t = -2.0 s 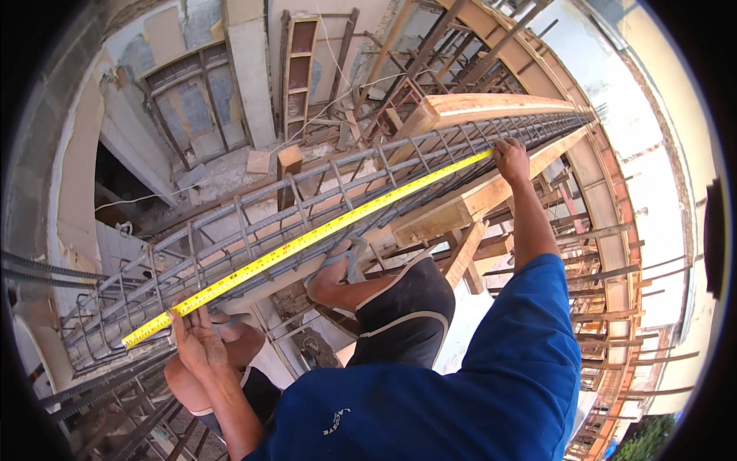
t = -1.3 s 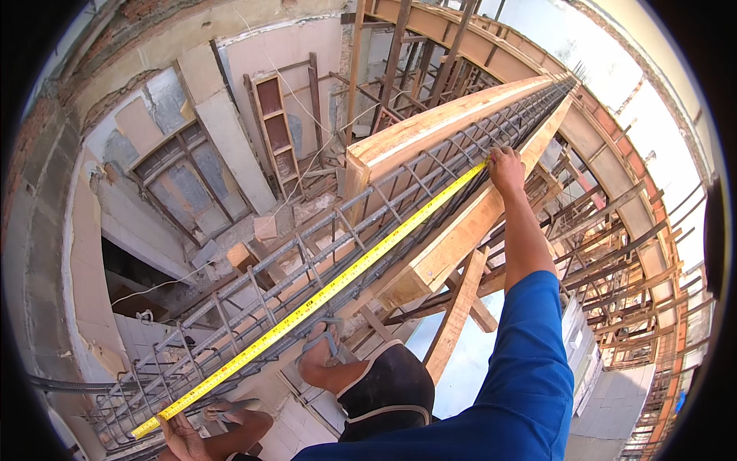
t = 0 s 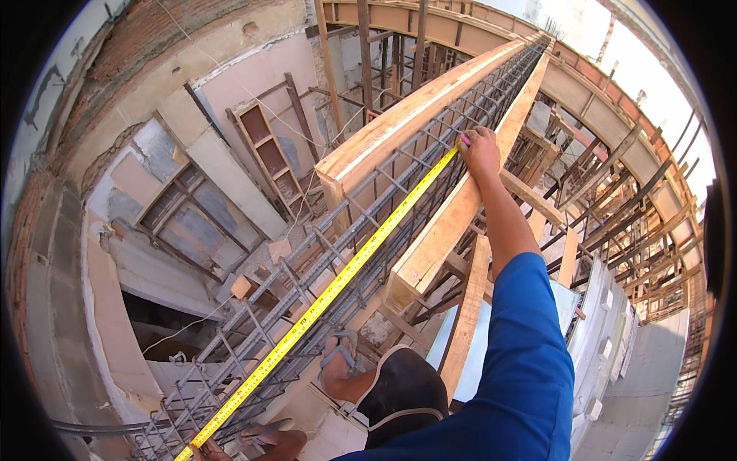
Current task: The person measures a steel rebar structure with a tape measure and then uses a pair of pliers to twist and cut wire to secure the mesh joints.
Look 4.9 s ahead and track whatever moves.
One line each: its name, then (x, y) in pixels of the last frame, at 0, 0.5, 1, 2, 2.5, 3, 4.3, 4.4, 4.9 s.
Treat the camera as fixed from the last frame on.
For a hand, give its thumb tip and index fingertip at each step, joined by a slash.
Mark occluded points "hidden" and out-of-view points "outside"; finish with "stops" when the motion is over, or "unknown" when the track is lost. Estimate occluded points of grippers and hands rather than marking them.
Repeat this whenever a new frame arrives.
tape measure with teal and pink case and yellow blade: (334, 289) (326, 315) (349, 340) (499, 157) (487, 151) (495, 145) hidden hidden outside
left hand: (190, 453)/(187, 441) (209, 452)/(217, 443) (281, 392)/(280, 376) (299, 359)/(287, 334) (296, 362)/(286, 336) (305, 356)/(290, 330) outside unknown
right hand: (463, 142)/(467, 135) (463, 156)/(470, 142) (364, 316)/(366, 289) (493, 152)/(502, 150) (488, 145)/(505, 143) (486, 152)/(515, 136) (226, 354)/(228, 334) (223, 355)/(226, 337) (221, 350)/(229, 327)

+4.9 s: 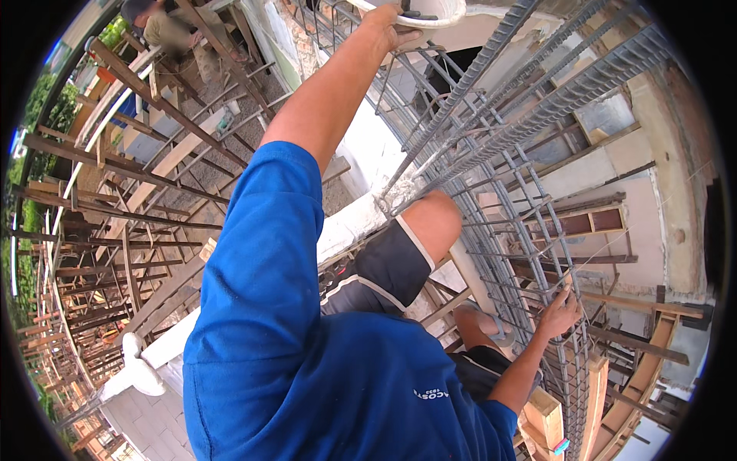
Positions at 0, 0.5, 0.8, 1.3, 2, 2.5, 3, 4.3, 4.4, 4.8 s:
white plastic bucket: (412, 14) (335, 51) (300, 201) (321, 236) stops
hammer with black-wrapped wooden handle: (405, 7) (405, 7) (405, 7) (405, 7) (316, 238) (305, 224) (269, 188) (179, 175) (182, 225) (194, 307)
left hand: (413, 12)/(418, 16) (306, 85)/(314, 88) (276, 237)/(284, 233) (306, 273)/(308, 267) (313, 258)/(311, 237) (298, 223)/(298, 214) (226, 182)/(246, 174) (176, 171)/(174, 163) (190, 215)/(185, 198) (206, 297)/(202, 290)

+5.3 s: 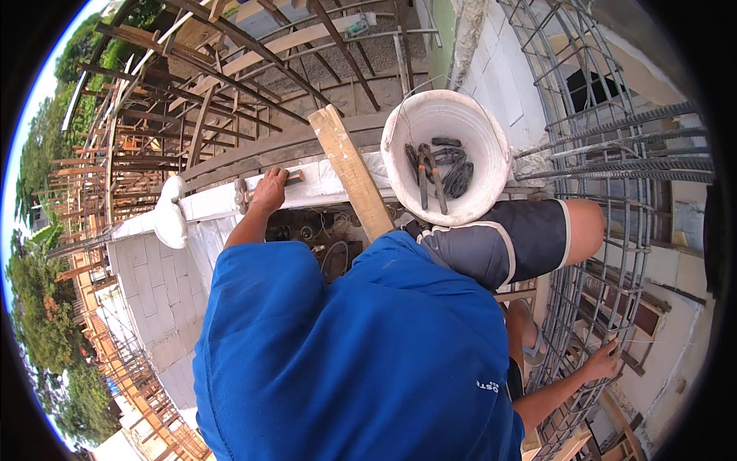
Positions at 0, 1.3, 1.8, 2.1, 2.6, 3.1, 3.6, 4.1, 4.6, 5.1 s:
white plastic bucket: (444, 157) (444, 157) (444, 157) (444, 157) (444, 157) (444, 157) (444, 157) (429, 153) (450, 120) outside
hammer with black-wrapped wooden handle: (266, 187) hidden hidden hidden hidden hidden (306, 221) hidden hidden hidden
steel pliers with orange bands: (428, 176) (428, 176) (428, 176) (428, 176) (423, 177) (479, 182) (558, 304) (576, 348) (550, 340) (529, 347)
small coil of dark tie wire: hidden (436, 139) (388, 126) (399, 132) (417, 143) (440, 157) (557, 276) (460, 194) (378, 142) outside
left hand: (280, 184)/(285, 175) (441, 144)/(437, 136) (398, 131)/(411, 114) (451, 178)/(421, 157) (438, 173)/(418, 160) (470, 176)/(479, 172) (568, 312)/(573, 299) (391, 145)/(373, 139) (404, 120)/(411, 119) outside
right hand: (617, 341)/(619, 345) (610, 341)/(612, 347) (611, 342)/(614, 347) (611, 342)/(613, 348) (612, 341)/(614, 346) (619, 344)/(622, 346) (601, 304)/(578, 288) (613, 343)/(598, 338) (559, 343)/(566, 315) (540, 346)/(546, 335)

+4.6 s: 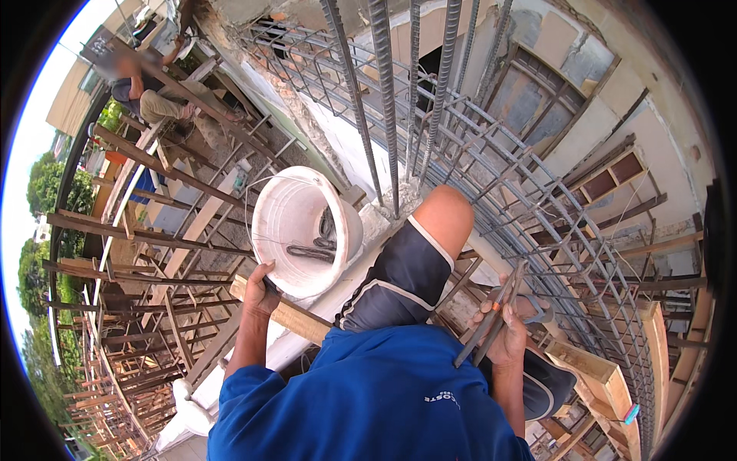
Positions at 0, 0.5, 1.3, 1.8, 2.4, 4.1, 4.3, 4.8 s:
white plastic bucket: (304, 232) (289, 52) (322, 31) (331, 33) stops
steel pliers with orange bands: (495, 311) (506, 323) (491, 334) (544, 371) (527, 331) (525, 324) stops
small coil of dark tie wire: (269, 286) (274, 99) (320, 135) (389, 195) (488, 308) (514, 279) (500, 279) (515, 277)
left hand: (273, 260)/(279, 254) (273, 74)/(279, 79) (287, 60)/(297, 65) (407, 201)/(402, 167) (486, 317)/(504, 315) (514, 267)/(514, 268) (512, 270)/(511, 271) (512, 264)/(513, 267)
right hand: (509, 304)/(503, 276) (519, 311)/(519, 298) (484, 326)/(487, 318) (529, 363)/(536, 352) (503, 325)/(497, 321) (499, 324)/(503, 315) (499, 329)/(500, 319) (503, 325)/(503, 320)

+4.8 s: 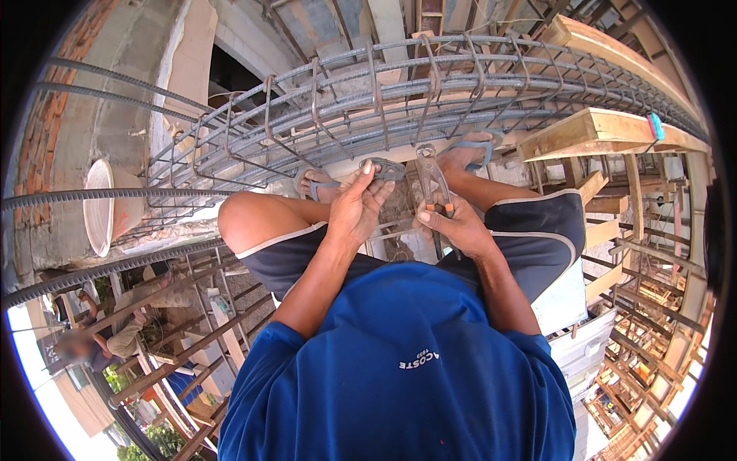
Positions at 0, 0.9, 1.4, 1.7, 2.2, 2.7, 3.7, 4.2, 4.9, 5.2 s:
steel pliers with orange bands: (434, 196) (454, 160) (461, 160) (460, 164) (469, 164) (469, 164) (422, 172) (410, 175) (429, 186) (443, 179)
small coil of dark tie wire: (385, 171) (412, 185) (420, 180) (421, 183) (418, 178) (409, 180) (403, 187) (396, 187) (386, 171) (366, 166)
left hand: (367, 166)/(373, 167) (403, 183)/(409, 170) (405, 197)/(404, 165) (408, 196)/(408, 168) (408, 183)/(410, 178) (388, 176)/(402, 171) (394, 172)/(401, 165) (388, 172)/(400, 170) (369, 153)/(374, 142) (366, 158)/(370, 136)
right hand: (421, 219)/(419, 212) (427, 182)/(430, 177) (434, 178)/(436, 170) (435, 181)/(435, 173) (432, 187)/(441, 177) (436, 189)/(445, 175) (423, 195)/(426, 183) (413, 193)/(420, 190) (412, 199)/(410, 195) (419, 184)/(421, 179)

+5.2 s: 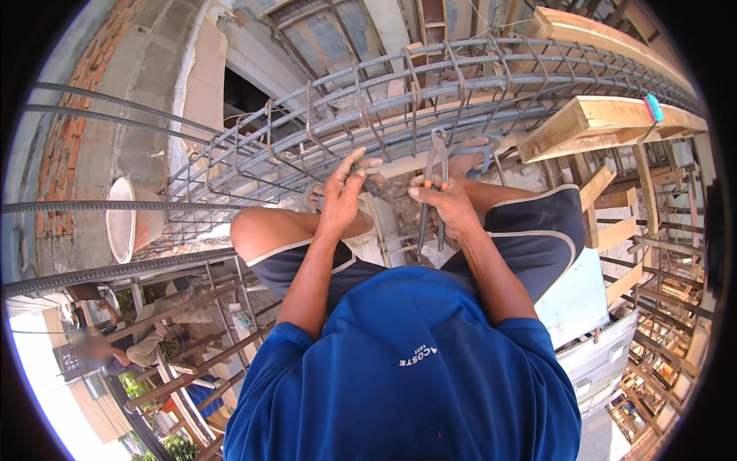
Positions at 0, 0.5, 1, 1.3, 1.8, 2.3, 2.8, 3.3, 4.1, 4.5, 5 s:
steel pliers with orange bands: (435, 184) (439, 175) (422, 172) (423, 176) (408, 194) (421, 183) (442, 184) (430, 181) (413, 186) (414, 183) (423, 204)
small coil of dark tie wire: (360, 177) (345, 179) (374, 181) (365, 190) (366, 203) (345, 180) (358, 174) (392, 190) (391, 173) (388, 189) hidden
left hand: (359, 170)/(363, 149) (333, 162)/(350, 151) (392, 180)/(382, 162) (359, 169)/(379, 165) (370, 179)/(371, 177) (339, 161)/(347, 158) (370, 183)/(361, 175) (395, 204)/(393, 186) (371, 167)/(392, 154) (397, 202)/(391, 168) (381, 212)/(386, 202)
right hand: (412, 191)/(415, 187) (417, 189)/(420, 186) (408, 185)/(404, 180) (407, 195)/(409, 194) (410, 204)/(419, 200) (419, 199)/(425, 195) (431, 192)/(432, 190) (414, 183)/(413, 182) (402, 175)/(404, 173) (394, 182)/(395, 177) (400, 196)/(407, 194)

